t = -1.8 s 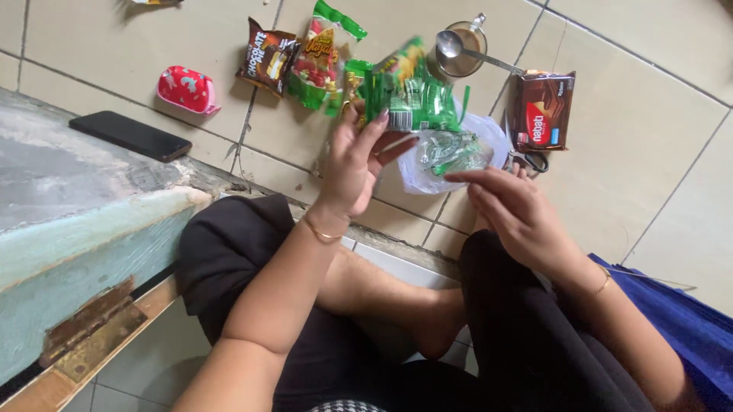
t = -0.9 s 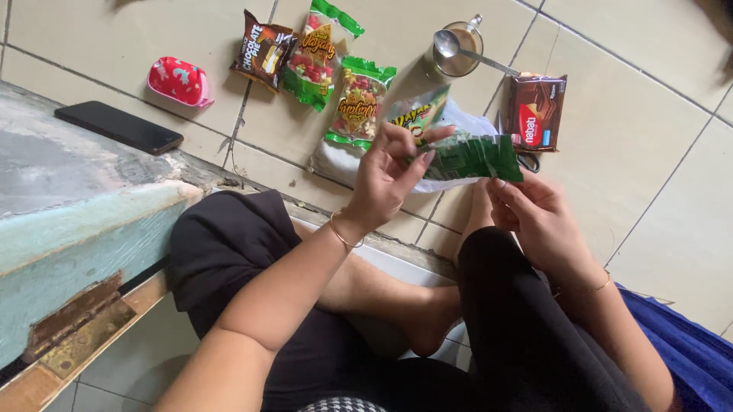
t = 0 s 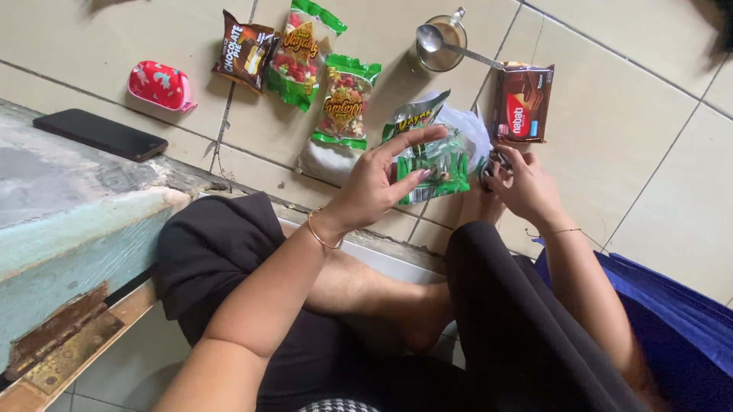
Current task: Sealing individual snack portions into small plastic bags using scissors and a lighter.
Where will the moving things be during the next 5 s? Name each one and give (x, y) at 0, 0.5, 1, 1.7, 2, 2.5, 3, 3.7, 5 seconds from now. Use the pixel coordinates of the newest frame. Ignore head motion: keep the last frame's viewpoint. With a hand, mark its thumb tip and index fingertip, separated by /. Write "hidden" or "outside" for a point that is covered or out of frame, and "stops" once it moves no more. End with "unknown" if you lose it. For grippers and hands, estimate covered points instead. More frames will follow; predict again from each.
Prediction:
green fringed wrapper strip: (433, 172) (418, 191) (421, 204) (421, 211) (421, 213) (422, 215) (420, 216) (398, 122) (422, 129)
green snack wrapper with yellow lettering: (415, 117) (418, 128) (434, 138) (435, 142) (438, 141) (439, 144) (440, 147) (356, 72) (356, 72)
black-handled scissors: (494, 164) (529, 169) (482, 207) (480, 210) (481, 211) (484, 214) (484, 214) (533, 113) (527, 107)
left hand: (421, 177)/(438, 130) (419, 186)/(441, 138) (420, 195)/(450, 152) (417, 202)/(448, 155) (420, 203)/(452, 154) (421, 207)/(458, 154) (425, 211)/(458, 158) (372, 120)/(367, 78) (407, 151)/(384, 89)
right hand: (488, 180)/(501, 147) (531, 191)/(525, 165) (495, 231)/(481, 200) (498, 238)/(478, 209) (494, 235)/(474, 209) (495, 238)/(479, 210) (496, 238)/(479, 211) (528, 143)/(541, 129) (486, 139)/(471, 126)

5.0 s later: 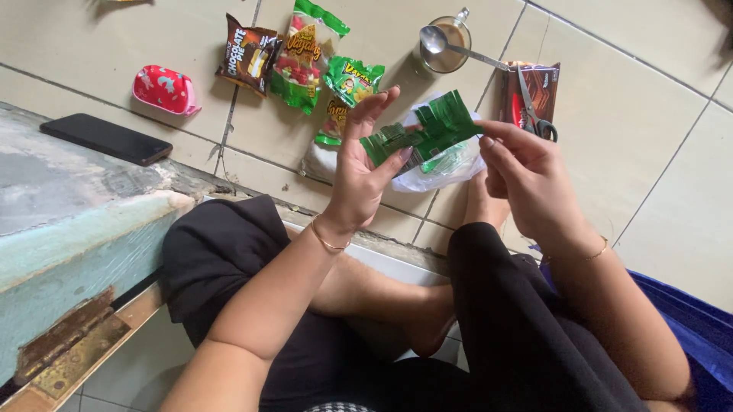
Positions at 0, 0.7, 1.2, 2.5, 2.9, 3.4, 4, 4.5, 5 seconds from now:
green fringed wrapper strip: (424, 132) (429, 171) (424, 179) (424, 166) (418, 165) (415, 172) (418, 189) (416, 171) (415, 198)
long thin stick: hidden hidden hidden (575, 210) (564, 203) (565, 205) (573, 191) (569, 180) (566, 170)
left hand: (408, 154)/(386, 92) (448, 180)/(443, 103) (437, 176)/(444, 159) (438, 174)/(444, 158) (430, 173)/(437, 163) (429, 180)/(432, 176) (429, 169)/(434, 169) (435, 169)/(428, 167) (425, 178)/(428, 175)
right hand: (488, 142)/(474, 128) (468, 170)/(452, 156) (464, 165)/(458, 157) (459, 169)/(455, 161) (451, 176)/(450, 162) (455, 196)/(443, 180) (453, 190)/(442, 176) (447, 173)/(446, 164) (446, 181)/(442, 172)

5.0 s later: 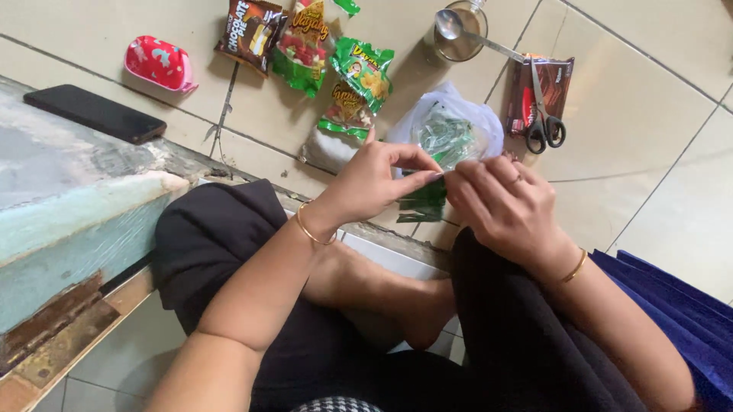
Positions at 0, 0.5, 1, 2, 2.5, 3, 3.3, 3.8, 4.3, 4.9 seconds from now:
green fringed wrapper strip: (423, 199) (424, 189) (427, 170) (426, 172) (420, 166) (420, 162) (440, 124) (396, 146) (433, 197) (405, 193)
long thin stick: (584, 179) (587, 185) (588, 198) (582, 218) (579, 240) hidden hidden hidden hidden hidden
left hand: (434, 178)/(436, 175) (430, 190)/(431, 185) (440, 184)/(444, 167) (438, 178)/(443, 169) (437, 172)/(437, 164) (438, 174)/(429, 160) (395, 153)/(366, 62) (456, 164)/(458, 159) (476, 192)/(465, 187) (469, 182)/(445, 156)
right hand: (457, 183)/(454, 174) (448, 189)/(451, 181) (458, 181)/(459, 172) (459, 181)/(459, 171) (457, 181)/(450, 171) (457, 171)/(461, 163) (479, 163)/(478, 157) (479, 163)/(471, 159) (515, 181)/(544, 187) (524, 213)/(537, 208)

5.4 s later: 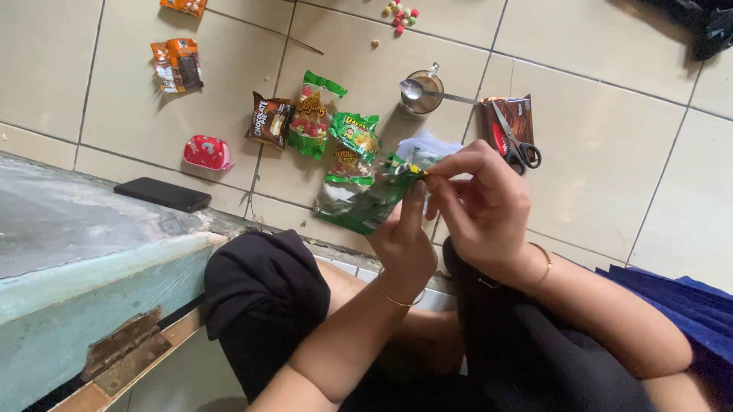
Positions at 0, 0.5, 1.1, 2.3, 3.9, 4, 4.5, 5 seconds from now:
green fringed wrapper strip: (366, 199) (354, 203) (356, 203) (354, 192) (337, 110) (331, 103) (346, 87) (311, 94)
green lighter: hidden hidden hidden hidden outside outside outside (362, 76)
long thin stick: (567, 241) (557, 225) hidden (556, 243) hidden (489, 171) (491, 148) (494, 166)
left hand: (418, 189)/(418, 186) (399, 190)/(389, 182) (407, 197)/(416, 186) (400, 189)/(384, 166) (371, 113)/(358, 92) (367, 111)/(357, 90) (382, 90)/(381, 84) (352, 92)/(340, 76)
right hand: (431, 181)/(432, 171) (421, 188)/(416, 183) (430, 199)/(424, 192) (416, 185)/(419, 177) unknown

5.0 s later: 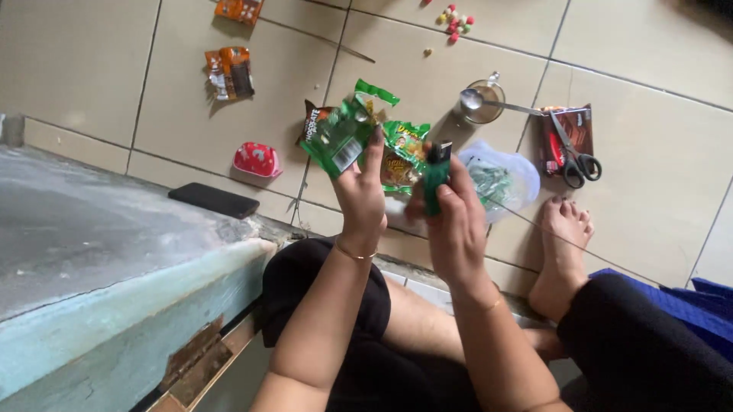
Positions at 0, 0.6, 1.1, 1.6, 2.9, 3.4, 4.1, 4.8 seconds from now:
green fringed wrapper strip: (340, 135) (339, 153) (337, 153) (368, 161) (347, 155) (324, 133) (368, 124) (348, 117)
green lighter: (436, 179) (386, 191) (403, 167) (434, 147) (416, 173) (401, 236) (402, 243) (402, 243)
long thin stick: (521, 217) (495, 210) (503, 208) hidden (513, 215) (477, 192) hidden hidden
left hand: (382, 135)/(369, 117) (372, 149)/(364, 139) (369, 150)/(362, 142) (398, 161)/(388, 150) (392, 161)/(392, 155) (369, 130)/(358, 119) (387, 144)/(395, 135) (346, 128)/(350, 113)
right hand: (445, 187)/(423, 164) (416, 176)/(393, 183) (392, 176)/(394, 174) (428, 163)/(429, 155) (413, 172)/(413, 160) (406, 239)/(405, 235) (416, 141)/(407, 114) (410, 151)/(410, 142)

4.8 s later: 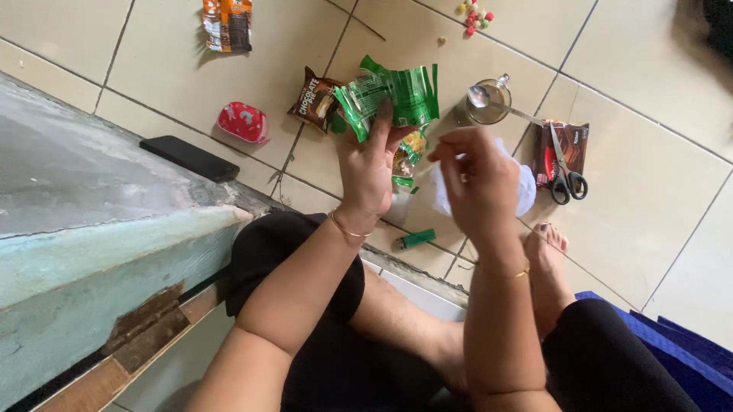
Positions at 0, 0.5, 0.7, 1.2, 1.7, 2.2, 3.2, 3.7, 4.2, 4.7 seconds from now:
green fringed wrapper strip: (387, 101) (395, 109) (409, 113) (430, 111) (432, 114) (448, 112) (404, 167) stops
long thin stick: hidden (532, 239) (529, 247) (554, 269) (558, 270) (564, 260) (554, 224) (564, 242) (558, 244) (554, 236)
left hand: (384, 112)/(389, 97) (389, 121)/(392, 104) (399, 125)/(411, 111) (410, 130)/(431, 118) (413, 133)/(436, 116) (429, 146)/(371, 90) (421, 159)/(437, 126) (420, 161)/(438, 124) (426, 167)/(438, 103) (424, 163)/(422, 86)
right hand: (448, 146)/(449, 137) (438, 143)/(443, 137) (462, 132)/(471, 115) (489, 131)/(483, 118) (491, 127)/(485, 117) (477, 130)/(479, 123) (449, 159)/(447, 147) (438, 162)/(444, 144) (431, 168)/(448, 130) (441, 172)/(448, 139)

